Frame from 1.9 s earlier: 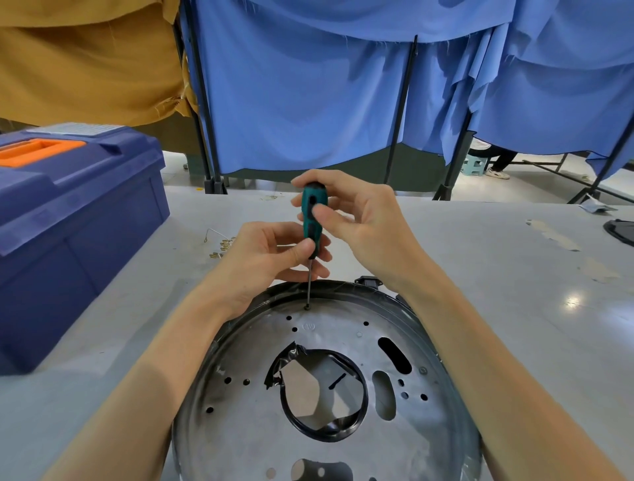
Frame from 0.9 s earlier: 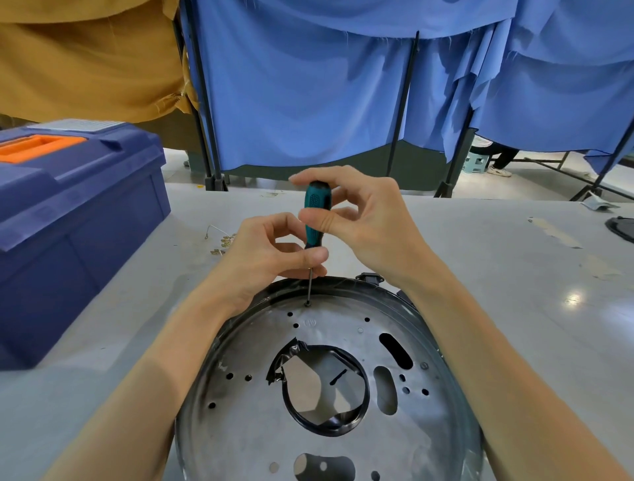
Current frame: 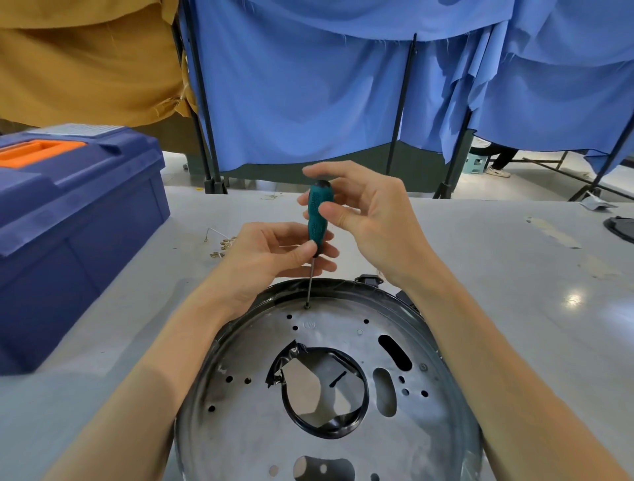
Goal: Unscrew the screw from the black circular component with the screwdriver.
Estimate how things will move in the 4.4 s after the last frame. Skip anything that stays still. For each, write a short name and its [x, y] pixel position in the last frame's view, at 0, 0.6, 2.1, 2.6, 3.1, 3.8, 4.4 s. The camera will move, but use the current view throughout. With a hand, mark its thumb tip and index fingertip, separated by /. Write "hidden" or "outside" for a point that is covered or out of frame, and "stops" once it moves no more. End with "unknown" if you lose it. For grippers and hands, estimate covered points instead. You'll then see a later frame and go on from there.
teal-handled screwdriver: [317, 226] [316, 225] [312, 224] [323, 227] [379, 220] [349, 272] [349, 271]
left hand: [315, 246]/[327, 239] [319, 242]/[329, 236] [315, 247]/[319, 234] [323, 268]/[320, 236] [305, 291]/[308, 283] [304, 297]/[313, 293] [304, 294]/[309, 297]
right hand: [320, 207]/[306, 173] [313, 209]/[304, 169] [308, 209]/[302, 179] [315, 207]/[311, 171] [349, 242]/[342, 235] [345, 289]/[331, 296] [345, 286]/[332, 296]

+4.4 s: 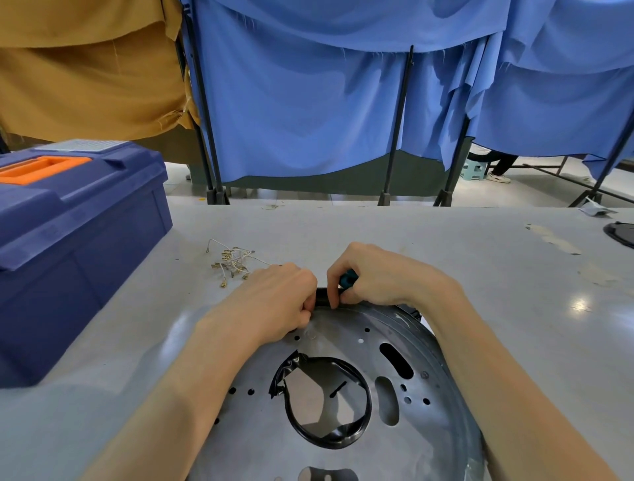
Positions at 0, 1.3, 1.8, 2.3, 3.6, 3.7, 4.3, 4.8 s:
teal-handled screwdriver: [348, 281] [430, 256] [512, 333] [520, 333] [391, 274] [392, 280] [384, 271] [398, 198]
round black-rimmed metal plate: [328, 405] [328, 405] [327, 405] [327, 405] [301, 379] [303, 380] [325, 385] [329, 390]
metal screw: hidden [413, 266] hidden hidden hidden hidden hidden [432, 293]
metal screw: [425, 375] [425, 375] [425, 375] [425, 375] [371, 323] [370, 323] [343, 305] [324, 306]
left hand: [304, 304]/[309, 307] [313, 291]/[310, 263] [306, 309]/[314, 294] [298, 296]/[309, 292] [263, 286]/[293, 269] [262, 289]/[288, 270] [263, 295]/[287, 286] [298, 291]/[316, 273]
right hand: [344, 295]/[332, 306] [406, 264]/[420, 277] [420, 285]/[432, 288] [441, 288]/[445, 288] [373, 313]/[383, 294] [385, 316]/[386, 298] [382, 302]/[378, 290] [380, 169]/[380, 150]

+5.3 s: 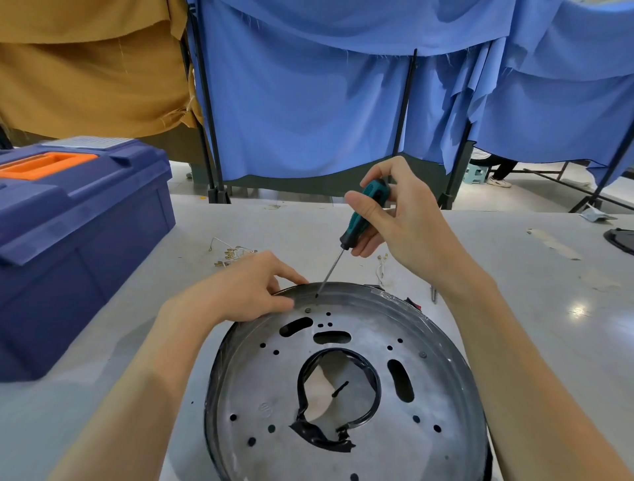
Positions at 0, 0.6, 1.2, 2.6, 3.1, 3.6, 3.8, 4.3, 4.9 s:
teal-handled screwdriver: [359, 223] [359, 233] [352, 239] [321, 240] [325, 237] [320, 238] stops
round black-rimmed metal plate: [341, 393] [325, 399] stops
left hand: [291, 299]/[313, 280] [299, 294]/[312, 279] [299, 293]/[312, 279] [332, 259]/[313, 257] [320, 249]/[334, 251] [326, 252]/[336, 249] [342, 264]/[334, 247] [336, 259]/[320, 252] [325, 253]/[333, 245]
right hand: [350, 191]/[366, 183] [346, 203]/[366, 195] [339, 211]/[356, 203] [321, 225]/[309, 198] [331, 228]/[311, 199] [327, 224]/[303, 192] [299, 227]/[294, 201] [302, 227]/[298, 201] [315, 224]/[301, 184]

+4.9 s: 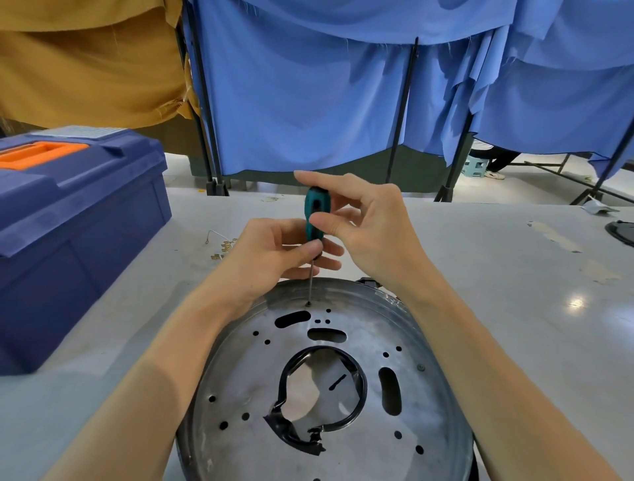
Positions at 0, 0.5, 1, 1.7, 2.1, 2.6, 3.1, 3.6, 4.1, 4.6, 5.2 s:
left hand: [322, 245]/[331, 237] [318, 246]/[328, 239] [322, 248]/[327, 240] [336, 260]/[323, 239] [329, 252]/[326, 241] [330, 257]/[311, 246] [326, 251]/[311, 245] [318, 241]/[328, 239] [316, 242]/[323, 234] [320, 246]/[316, 233] [325, 246]/[325, 236]
right hand: [312, 215]/[297, 173] [320, 215]/[303, 180] [317, 214]/[297, 182] [296, 217]/[292, 182] [301, 215]/[298, 187] [303, 215]/[295, 182] [308, 209]/[302, 169] [316, 217]/[306, 174] [318, 213]/[303, 183] [304, 209]/[298, 186] [306, 210]/[299, 177]

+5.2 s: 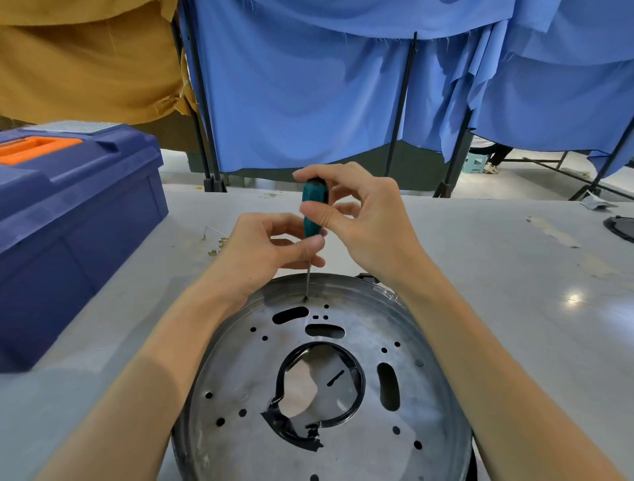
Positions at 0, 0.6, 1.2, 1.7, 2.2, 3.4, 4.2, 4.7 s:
right hand: [303, 204]/[296, 171] [318, 209]/[298, 178] [293, 208]/[292, 175] [313, 205]/[301, 165] [303, 206]/[295, 175] [293, 208]/[290, 176] [300, 207]/[294, 173] [313, 204]/[303, 173]

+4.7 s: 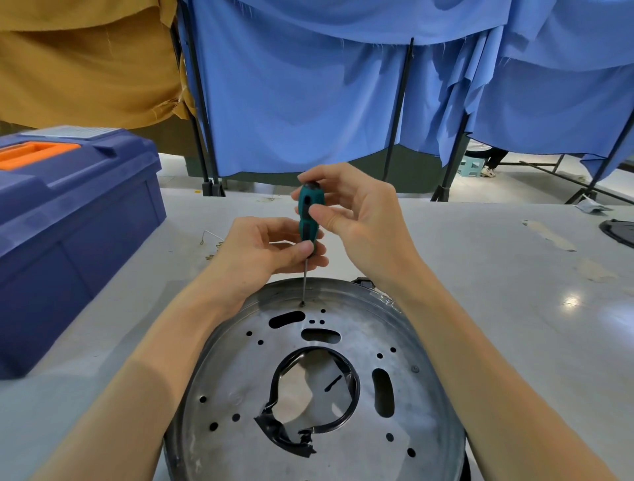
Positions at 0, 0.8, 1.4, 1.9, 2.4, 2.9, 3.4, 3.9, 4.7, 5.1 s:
left hand: [313, 248]/[318, 237] [319, 256]/[313, 234] [310, 252]/[316, 235] [321, 258]/[316, 231] [317, 246]/[322, 235] [317, 252]/[319, 235] [322, 258]/[315, 235] [316, 245]/[321, 238] [308, 244]/[320, 236] [308, 248]/[318, 238]
right hand: [309, 209]/[300, 179] [294, 211]/[292, 183] [309, 211]/[303, 183] [295, 209]/[293, 186] [306, 209]/[300, 175] [310, 205]/[301, 182] [290, 210]/[291, 183] [310, 205]/[305, 174] stops

